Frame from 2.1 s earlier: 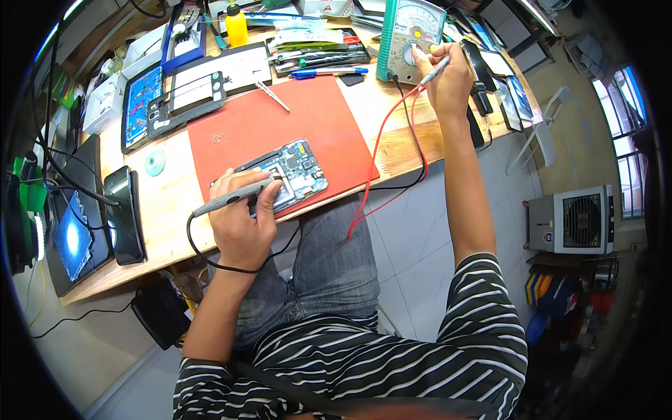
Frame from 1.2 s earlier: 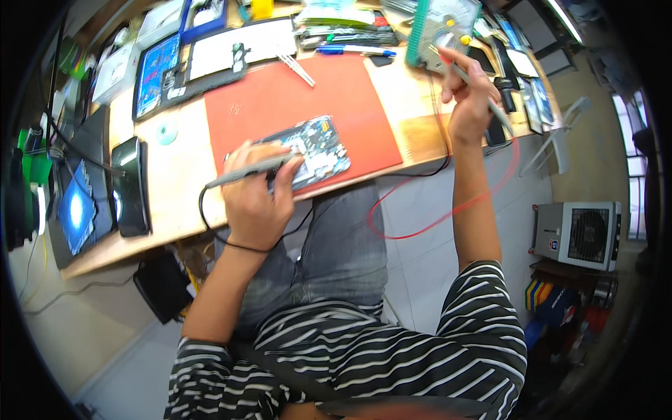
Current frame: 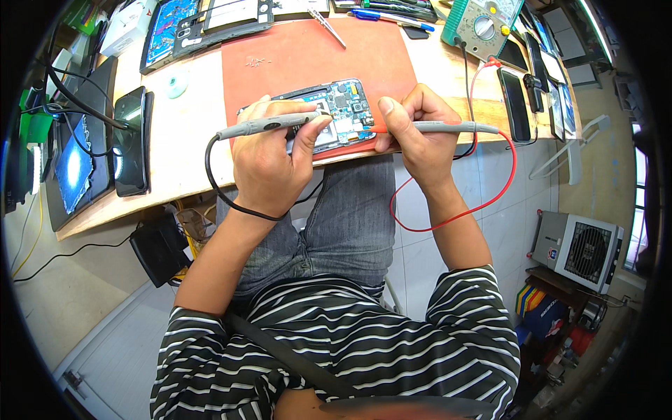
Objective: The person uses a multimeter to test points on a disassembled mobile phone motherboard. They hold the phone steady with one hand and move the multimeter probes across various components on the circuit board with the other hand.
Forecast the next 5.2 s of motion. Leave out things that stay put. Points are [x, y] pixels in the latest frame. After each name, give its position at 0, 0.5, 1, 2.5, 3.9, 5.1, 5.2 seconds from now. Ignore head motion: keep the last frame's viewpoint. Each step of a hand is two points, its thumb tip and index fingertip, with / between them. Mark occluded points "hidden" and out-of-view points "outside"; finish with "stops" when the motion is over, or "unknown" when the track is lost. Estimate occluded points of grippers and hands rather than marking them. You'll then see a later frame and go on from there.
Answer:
grey multimeter probe with red lead: [435, 127] [432, 127] [430, 128] [435, 125] [492, 125] [524, 80] [490, 87]
right hand: [384, 102]/[400, 123] [381, 103]/[396, 124] [376, 106]/[395, 126] [383, 101]/[402, 122] [472, 81]/[454, 106] [534, 61]/[501, 58] [506, 69]/[467, 76]

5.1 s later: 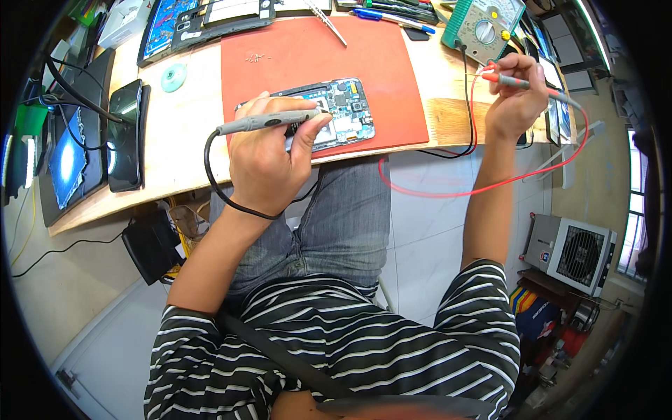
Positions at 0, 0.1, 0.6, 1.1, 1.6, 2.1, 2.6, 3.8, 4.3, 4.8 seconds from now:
grey multimeter probe with red lead: [523, 85] [490, 91] [437, 126] [436, 127] [436, 126] [436, 126] [431, 130] [436, 123] stops
right hand: [534, 66]/[501, 63] [507, 74]/[467, 79] [382, 103]/[400, 118] [375, 109]/[396, 123] [373, 109]/[395, 123] [372, 107]/[395, 123] [370, 111]/[393, 124] [376, 105]/[399, 122] stops

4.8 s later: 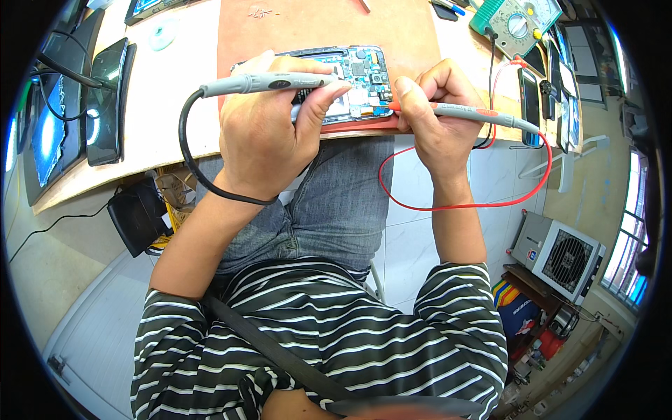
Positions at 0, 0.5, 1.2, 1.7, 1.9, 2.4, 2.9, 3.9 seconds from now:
grey multimeter probe with red lead: [463, 111] [463, 112] [463, 113] [476, 119] [471, 119] [467, 118] [467, 117] [477, 119]
right hand: [400, 81]/[419, 99] [396, 83]/[420, 103] [395, 84]/[420, 102] [420, 85]/[437, 105] [412, 82]/[430, 103] [408, 83]/[428, 102] [404, 83]/[427, 105] [420, 84]/[437, 105]

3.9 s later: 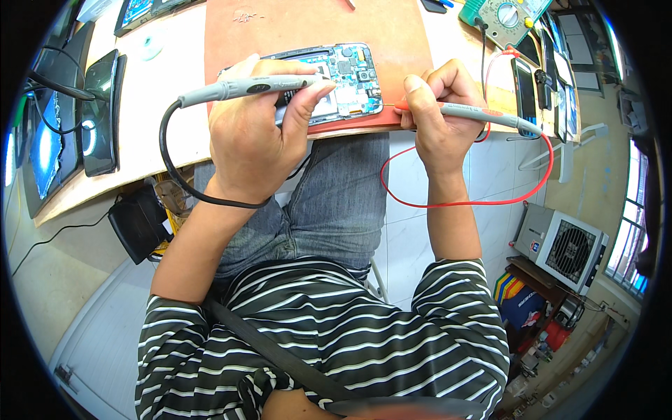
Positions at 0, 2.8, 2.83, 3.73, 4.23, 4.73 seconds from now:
grey multimeter probe with red lead: [468, 111] [465, 111] [465, 111] [465, 111] [465, 111] [478, 97]
right hand: [408, 79]/[427, 99] [402, 78]/[420, 98] [402, 78]/[420, 98] [401, 77]/[419, 98] [402, 78]/[420, 98] [417, 66]/[435, 89]

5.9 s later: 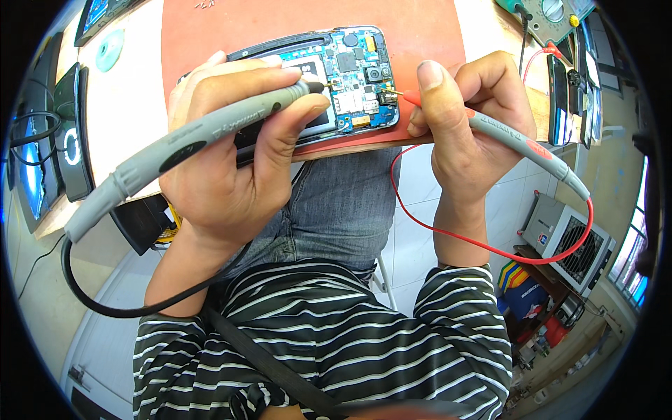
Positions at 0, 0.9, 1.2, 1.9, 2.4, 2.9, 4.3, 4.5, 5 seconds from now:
grey multimeter probe with black lead: [192, 140] [209, 143] [211, 137] [211, 143] [202, 142] stops
grey multimeter probe with red lead: [502, 132] [483, 141] [479, 139] [506, 136] [504, 134] [503, 134] [507, 133] stops
left hand: [299, 105]/[286, 73] [306, 111]/[285, 87] [307, 109]/[284, 88] [320, 111]/[295, 87] [321, 109]/[300, 84] stops
right hand: [422, 69]/[452, 98] [404, 78]/[434, 103] [399, 78]/[433, 103] [432, 67]/[457, 99] [426, 65]/[455, 96] [423, 67]/[451, 97] [428, 66]/[456, 96] stops

